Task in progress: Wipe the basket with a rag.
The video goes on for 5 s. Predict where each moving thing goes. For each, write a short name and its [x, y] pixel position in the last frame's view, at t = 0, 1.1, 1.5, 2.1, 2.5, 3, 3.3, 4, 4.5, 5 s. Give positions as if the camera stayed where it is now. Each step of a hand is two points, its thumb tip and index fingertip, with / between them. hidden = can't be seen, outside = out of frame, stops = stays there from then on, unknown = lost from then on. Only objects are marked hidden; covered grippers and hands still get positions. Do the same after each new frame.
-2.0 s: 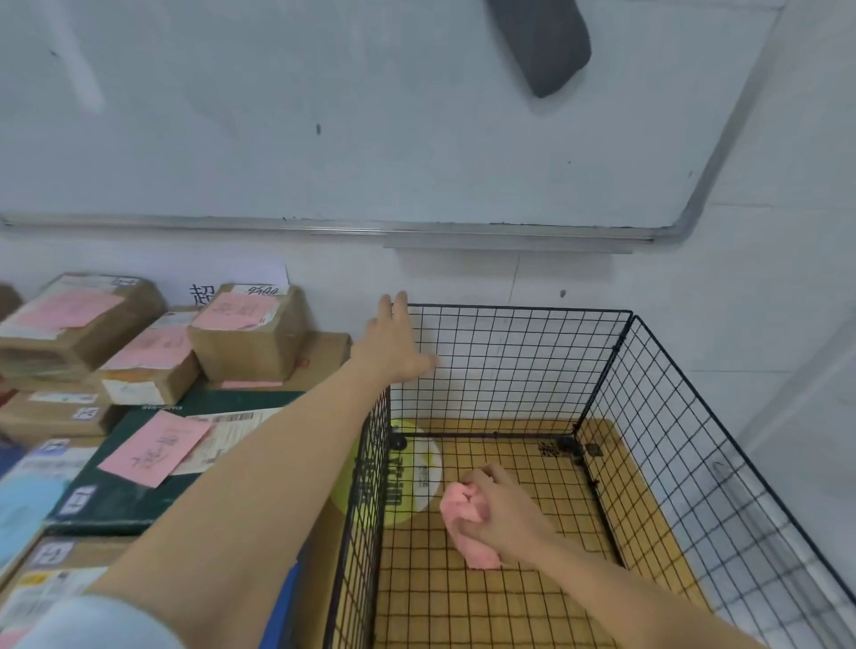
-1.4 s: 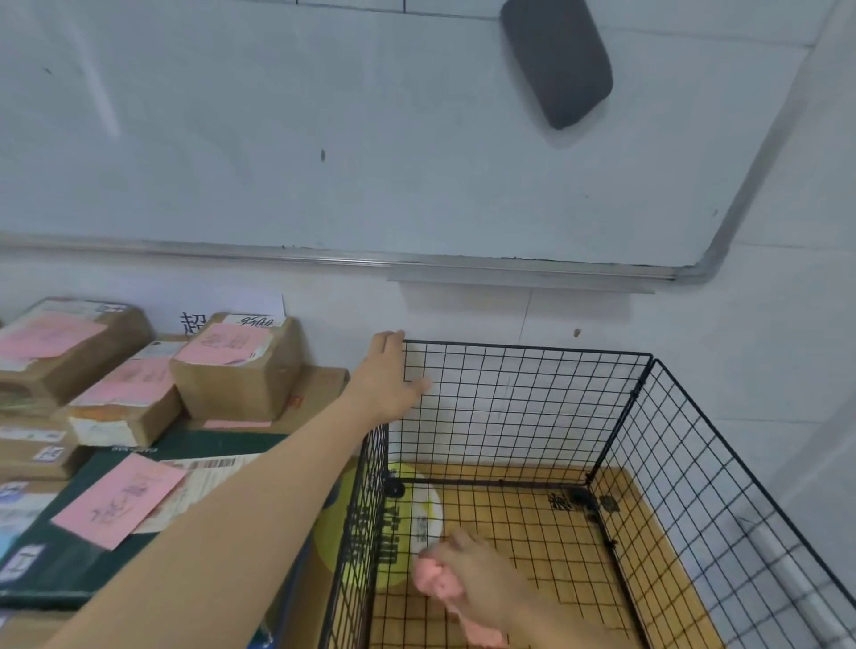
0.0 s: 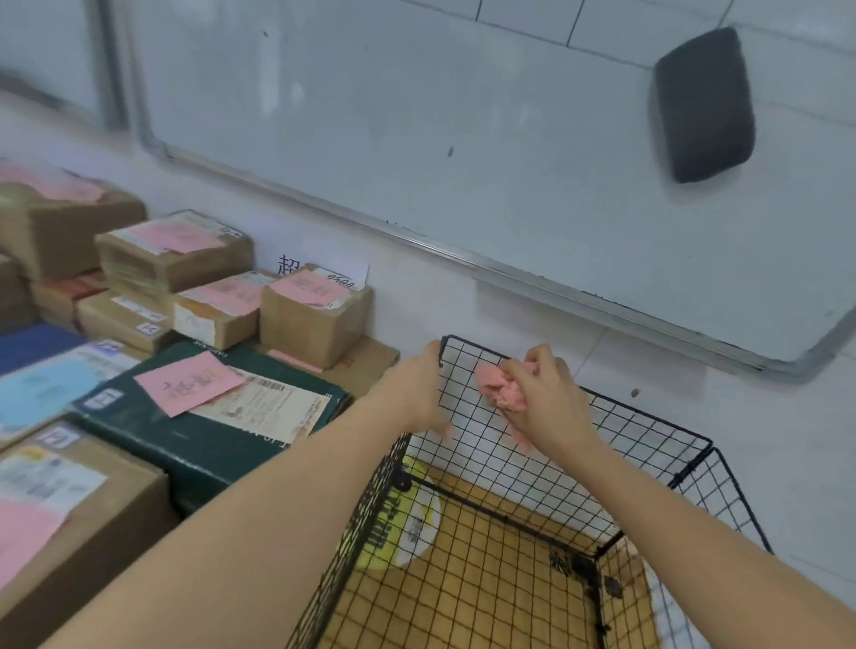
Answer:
pink rag: [504, 395] [523, 414] [463, 384] [453, 473] [460, 462] [438, 470] [426, 472] [428, 466] [454, 393] [476, 383]
left hand: [451, 436]/[437, 340] [436, 472]/[426, 353] [435, 488]/[421, 360] [435, 493]/[422, 361] [435, 489]/[420, 359] [438, 490]/[418, 358] [439, 486]/[413, 355] [424, 500]/[414, 360] [431, 503]/[417, 359] [439, 509]/[417, 365]
right hand: [492, 402]/[505, 376] [536, 429]/[523, 404] [485, 421]/[452, 368] [461, 470]/[444, 464] [482, 474]/[476, 453] [450, 477]/[411, 480] [444, 473]/[418, 481] [437, 458]/[418, 447] [466, 402]/[451, 380] [479, 403]/[483, 367]

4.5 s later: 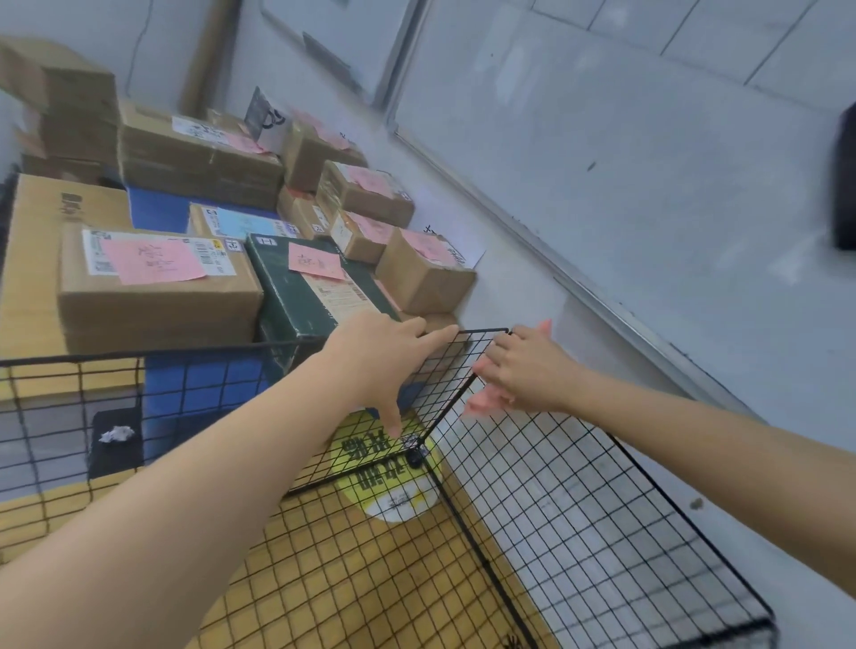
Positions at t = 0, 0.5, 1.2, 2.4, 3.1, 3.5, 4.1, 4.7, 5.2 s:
pink rag: [495, 391] [506, 366] [596, 434] [615, 485] [489, 404] [470, 398] [565, 536] [513, 476] [446, 420]
left hand: [405, 431]/[462, 310] [406, 437]/[461, 318] [468, 397]/[500, 326] [467, 402]/[528, 323] [463, 394]/[528, 323] [480, 393]/[526, 324] [470, 403]/[528, 328] [468, 402]/[526, 328] [469, 380]/[528, 328]
right hand: [501, 406]/[498, 378] [500, 390]/[517, 352] [581, 426]/[612, 427] [613, 499]/[644, 477] [484, 406]/[510, 398] [474, 401]/[495, 387] [570, 558]/[603, 541] [502, 484]/[531, 467] [430, 430]/[455, 410]

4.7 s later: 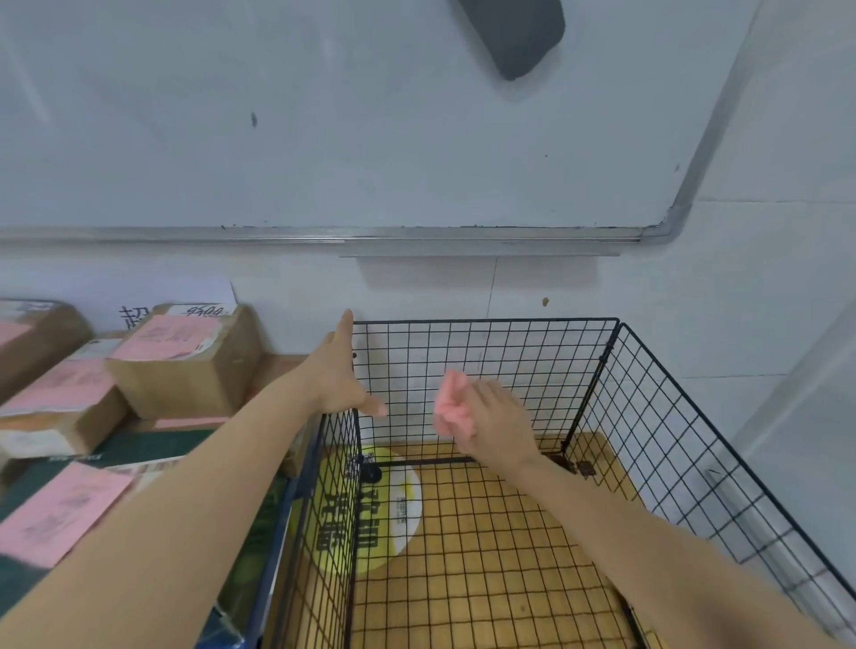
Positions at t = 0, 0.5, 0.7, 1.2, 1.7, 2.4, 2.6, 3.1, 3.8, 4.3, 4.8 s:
pink rag: [455, 407] [367, 430] [381, 429] [466, 424] [495, 432] [374, 461] [385, 459] [480, 481] [489, 486] [486, 484] [524, 482]
left hand: [388, 412]/[348, 307] [362, 395]/[349, 305] [381, 402]/[349, 306] [385, 405]/[349, 307] [387, 410]/[350, 307] [387, 403]/[348, 306] stops
right hand: [454, 420]/[458, 389] [366, 450]/[364, 416] [377, 444]/[381, 403] [469, 402]/[484, 409] [494, 422]/[504, 419] [368, 457]/[366, 447] [389, 456]/[389, 462] [483, 476]/[474, 459] [506, 505]/[482, 471] [496, 497]/[476, 456] [544, 491]/[536, 450]

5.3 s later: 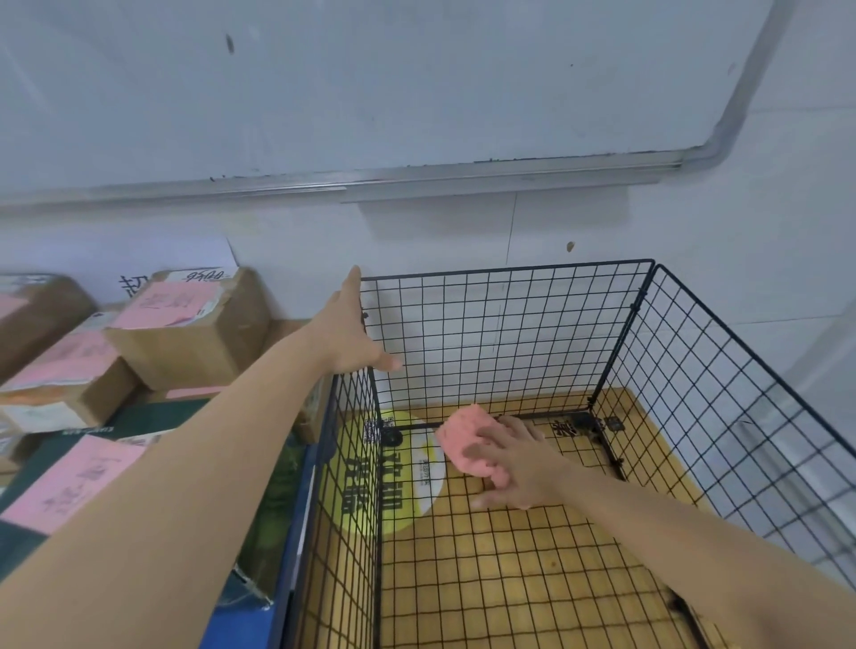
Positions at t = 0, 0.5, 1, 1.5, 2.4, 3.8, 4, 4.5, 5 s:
pink rag: [471, 443] [480, 447] [484, 440] [486, 453] [411, 434] [505, 444] [394, 484] [445, 503] [559, 488]
left hand: [405, 362]/[358, 264] [425, 363]/[359, 264] [424, 363]/[359, 264] [424, 361]/[360, 264] stops
right hand: [475, 501]/[465, 450] [460, 480]/[472, 446] [481, 456]/[473, 431] [474, 476]/[483, 454] [400, 442]/[412, 418] [502, 439]/[505, 427] [392, 485]/[392, 465] [435, 505]/[429, 472] [551, 489]/[553, 470]

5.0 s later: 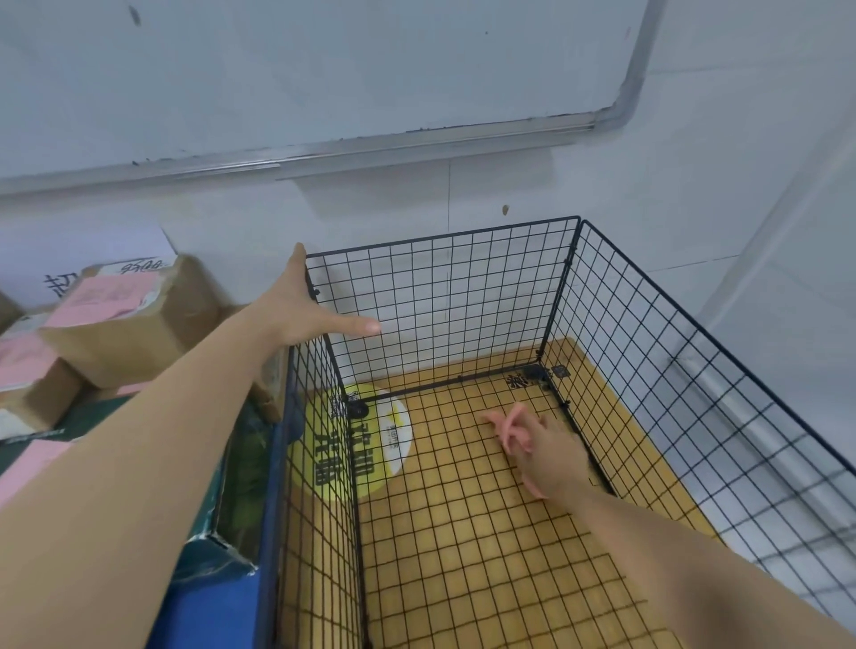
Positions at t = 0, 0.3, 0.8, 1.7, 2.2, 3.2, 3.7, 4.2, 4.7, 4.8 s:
pink rag: [515, 434] [519, 434] [372, 530] [549, 490] [383, 625] [578, 566] outside outside outside outside
left hand: [381, 322]/[308, 242] [380, 323]/[302, 243] [380, 323]/[300, 238] [379, 318]/[302, 247] [384, 321]/[305, 260] [377, 309]/[295, 250] stops
right hand: [509, 435]/[509, 419] [513, 434]/[516, 418] [364, 546]/[359, 520] [542, 494]/[538, 471] [375, 639]/[370, 597] [588, 579]/[567, 530] outside outside/[499, 644] outside/[557, 625] outside/[560, 627]

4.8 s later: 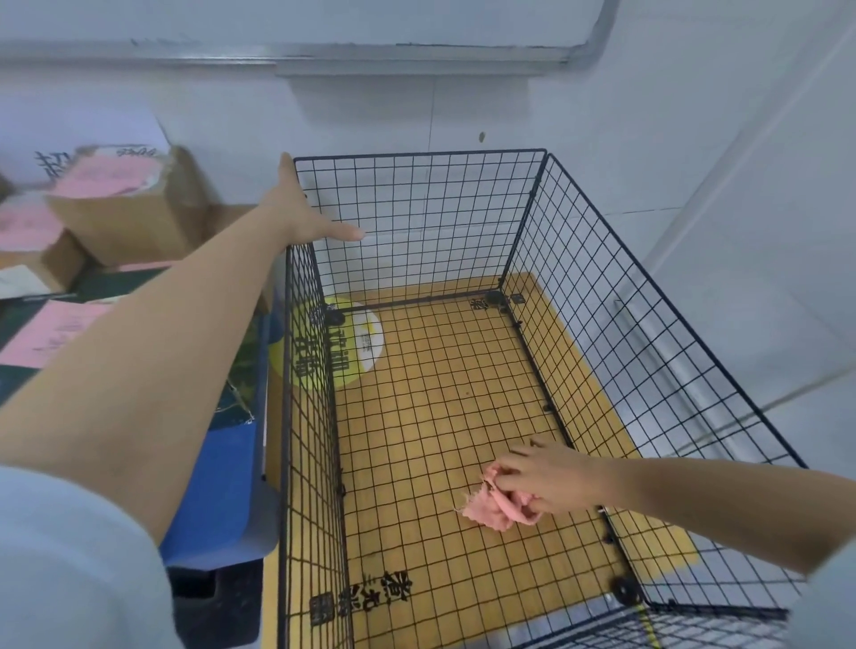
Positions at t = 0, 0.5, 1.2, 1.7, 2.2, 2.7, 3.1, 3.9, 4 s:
pink rag: [500, 502] [500, 504] [434, 527] [369, 607] [457, 578] [424, 614] [385, 615] [481, 541] [503, 536]
right hand: [526, 504]/[492, 479] [518, 504]/[487, 483] [451, 538]/[433, 518] [371, 632]/[379, 599] [487, 594]/[462, 580] [448, 608]/[424, 596] [418, 634]/[374, 619] [505, 535]/[460, 522] [524, 528]/[478, 515]

